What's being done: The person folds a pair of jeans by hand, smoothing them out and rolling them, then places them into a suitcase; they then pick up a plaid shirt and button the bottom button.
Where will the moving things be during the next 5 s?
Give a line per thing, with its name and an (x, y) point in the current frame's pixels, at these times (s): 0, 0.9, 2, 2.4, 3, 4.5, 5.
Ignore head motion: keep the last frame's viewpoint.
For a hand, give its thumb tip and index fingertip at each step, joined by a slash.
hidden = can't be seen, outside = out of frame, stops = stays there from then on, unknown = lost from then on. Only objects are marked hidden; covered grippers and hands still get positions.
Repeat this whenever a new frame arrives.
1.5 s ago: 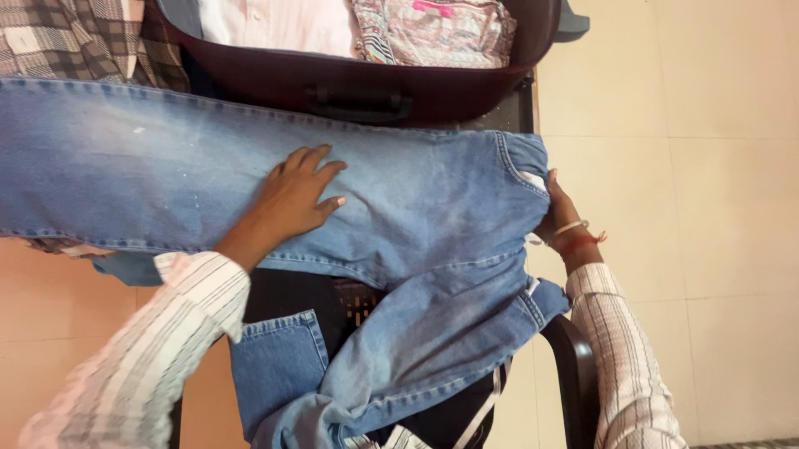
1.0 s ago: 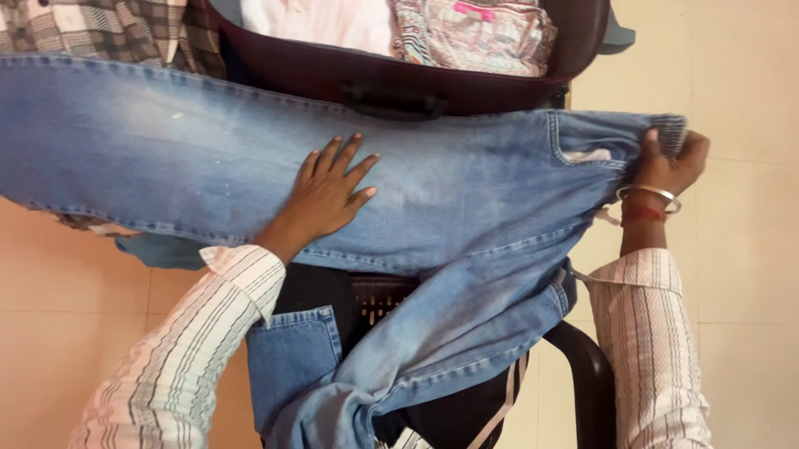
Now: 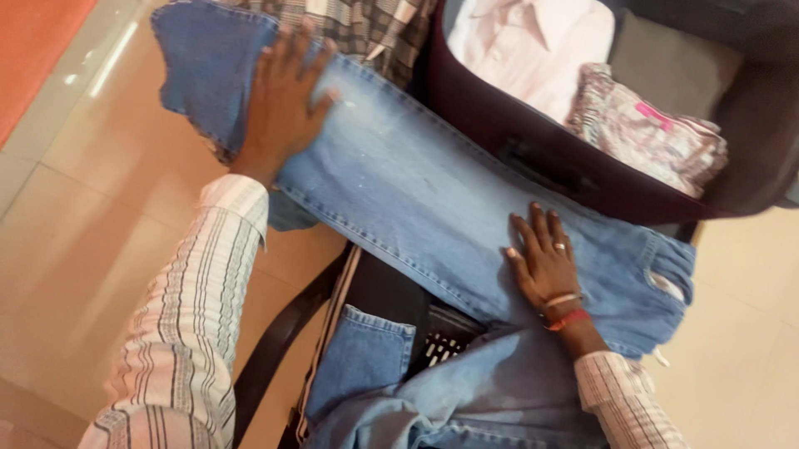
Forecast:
blue denim jeans: (431, 206) (430, 199) (489, 232) (483, 230) (496, 246) (426, 200) (425, 198)
left hand: (335, 95)/(330, 47) outside outside/(444, 419) (382, 423)/(398, 432) (387, 442)/(388, 382) (332, 252)/(353, 196) (301, 186)/(306, 175)
right hand: (510, 252)/(517, 218) (510, 244)/(518, 211) (617, 391)/(575, 375) (620, 386)/(615, 365) outside (574, 326)/(568, 307) (441, 199)/(441, 185)

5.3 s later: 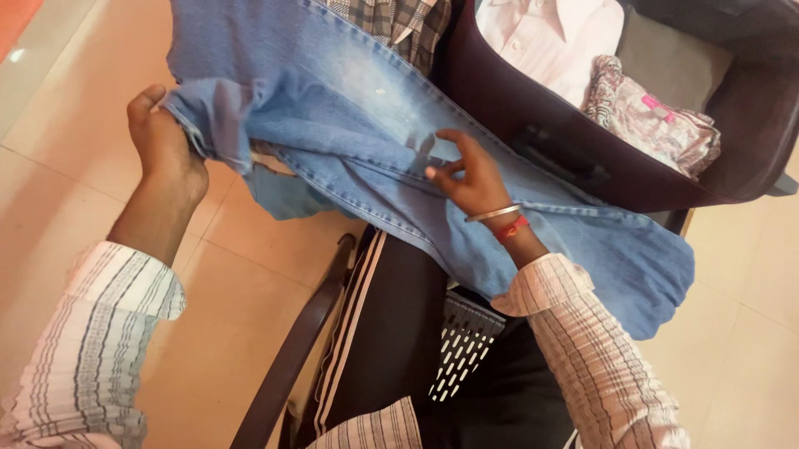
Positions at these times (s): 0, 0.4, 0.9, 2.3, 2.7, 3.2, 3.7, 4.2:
blue denim jeans: (406, 168) (410, 164) (396, 165) (403, 161) (400, 170) (400, 170) (423, 184) (426, 194)
left hand: (167, 100)/(159, 82) (244, 144)/(245, 114) outside (168, 11)/outside (224, 120)/(200, 79) (491, 352)/(466, 312) (499, 315)/(498, 324) (498, 350)/(493, 368)
right hand: (430, 172)/(439, 137) (444, 201)/(450, 167) (479, 180)/(478, 168) (481, 285)/(465, 259) (576, 324)/(580, 297) (672, 344)/(644, 334) (709, 347)/(712, 334) (702, 318)/(678, 310)

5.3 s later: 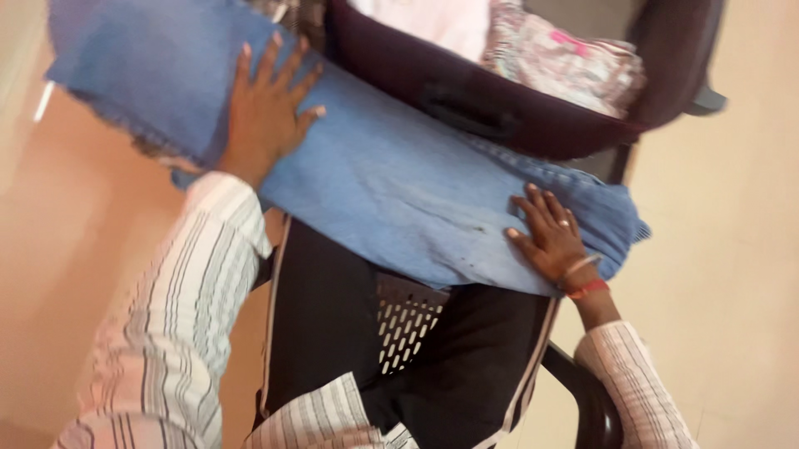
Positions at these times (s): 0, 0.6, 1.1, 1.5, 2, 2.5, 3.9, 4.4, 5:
blue denim jeans: (356, 168) (356, 168) (353, 165) (351, 161) (349, 158) (353, 160) (367, 160) (350, 163) (336, 150)
left hand: (326, 112)/(321, 69) (225, 53)/(207, 6) unknown
right hand: (510, 235)/(516, 200) (435, 208)/(439, 165) (433, 206)/(438, 165) (431, 206)/(436, 166) (443, 244)/(451, 193) (449, 295)/(434, 260) (438, 290)/(450, 263) (446, 295)/(459, 289) (484, 267)/(485, 266)

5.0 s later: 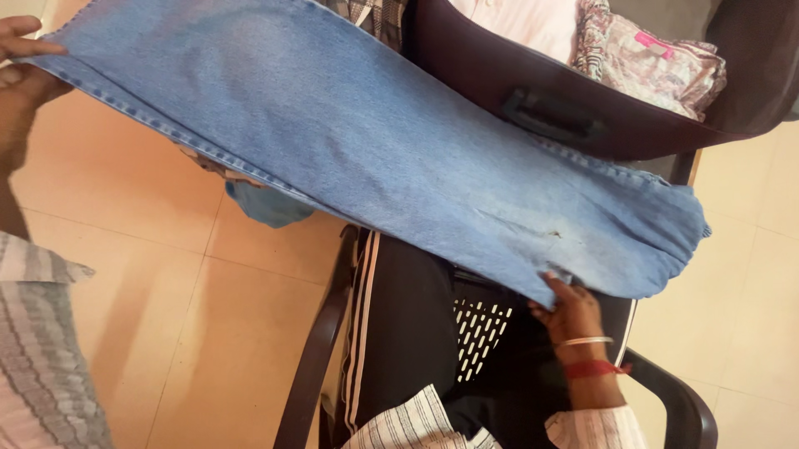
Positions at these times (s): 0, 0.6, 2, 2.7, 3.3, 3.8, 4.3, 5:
blue denim jeans: (387, 156) (398, 137) (421, 140) (414, 132) (404, 146) (404, 146) (433, 168) (439, 160)
left hand: (69, 70)/(56, 55) (92, 25)/(86, 12) (159, 32)/(166, 42) (69, 19)/(75, 26) (424, 202)/(433, 162) (430, 193)/(428, 147) (607, 285)/(630, 250) (624, 279)/(639, 245)
right hand: (551, 277)/(548, 274) (610, 221)/(599, 220) (458, 211)/(478, 177) (400, 180)/(407, 139) (503, 211)/(525, 172) (698, 271)/(709, 283) (687, 280)/(683, 283) (735, 286)/(781, 312)

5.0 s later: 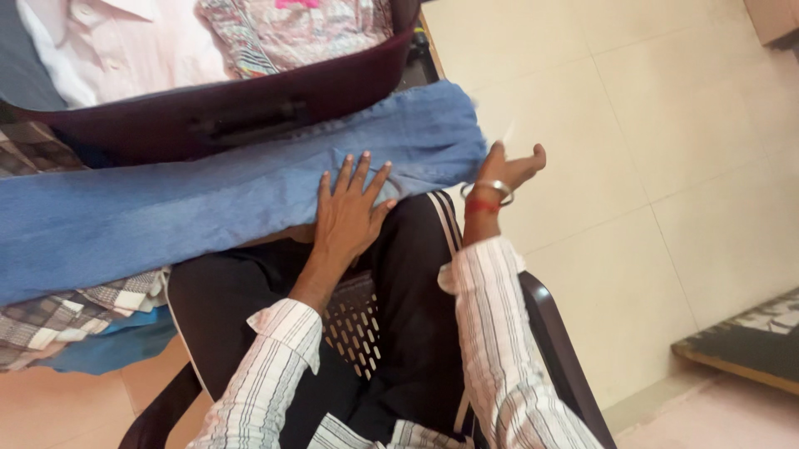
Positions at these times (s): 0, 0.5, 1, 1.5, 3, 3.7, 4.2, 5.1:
blue denim jeans: (194, 206) (194, 206) (194, 206) (192, 197) (245, 190) (234, 201) (234, 201) (297, 188)
left hand: (394, 202)/(387, 164) (258, 236)/(244, 189) outside outside (32, 279)/outside (34, 278)/outside (27, 275)/outside (259, 222)/(252, 197)
right hand: (502, 138)/(545, 135) (400, 153)/(413, 130) (211, 263)/(200, 224) (154, 282)/(139, 257) (150, 241)/(154, 200) (132, 238)/(148, 184) (126, 269)/(129, 209) (300, 192)/(279, 184)

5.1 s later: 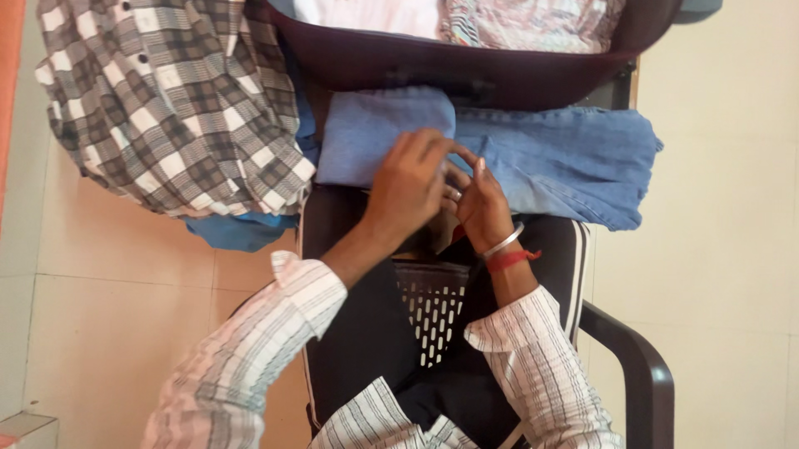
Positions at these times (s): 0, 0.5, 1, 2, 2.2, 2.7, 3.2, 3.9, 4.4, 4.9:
blue denim jeans: (487, 156) (498, 161) (498, 161) (490, 159) (481, 157) (467, 154) (472, 166) (521, 166) (517, 183) (516, 180)
left hand: (440, 173)/(449, 148) (430, 160)/(422, 129) (416, 153)/(407, 124) (362, 149)/(340, 134) (348, 155)/(325, 134) (311, 144)/(297, 122) (366, 138)/(350, 108) (507, 165)/(502, 143) (502, 198)/(502, 166) (551, 211)/(536, 164)
right hand: (482, 160)/(456, 147) (439, 172)/(466, 138) (463, 173)/(461, 145) (475, 186)/(475, 165) (590, 188)/(605, 178) (631, 211)/(628, 214) (637, 208)/(622, 201) (630, 212)/(621, 203) (631, 247)/(629, 229) (628, 247)/(626, 236)

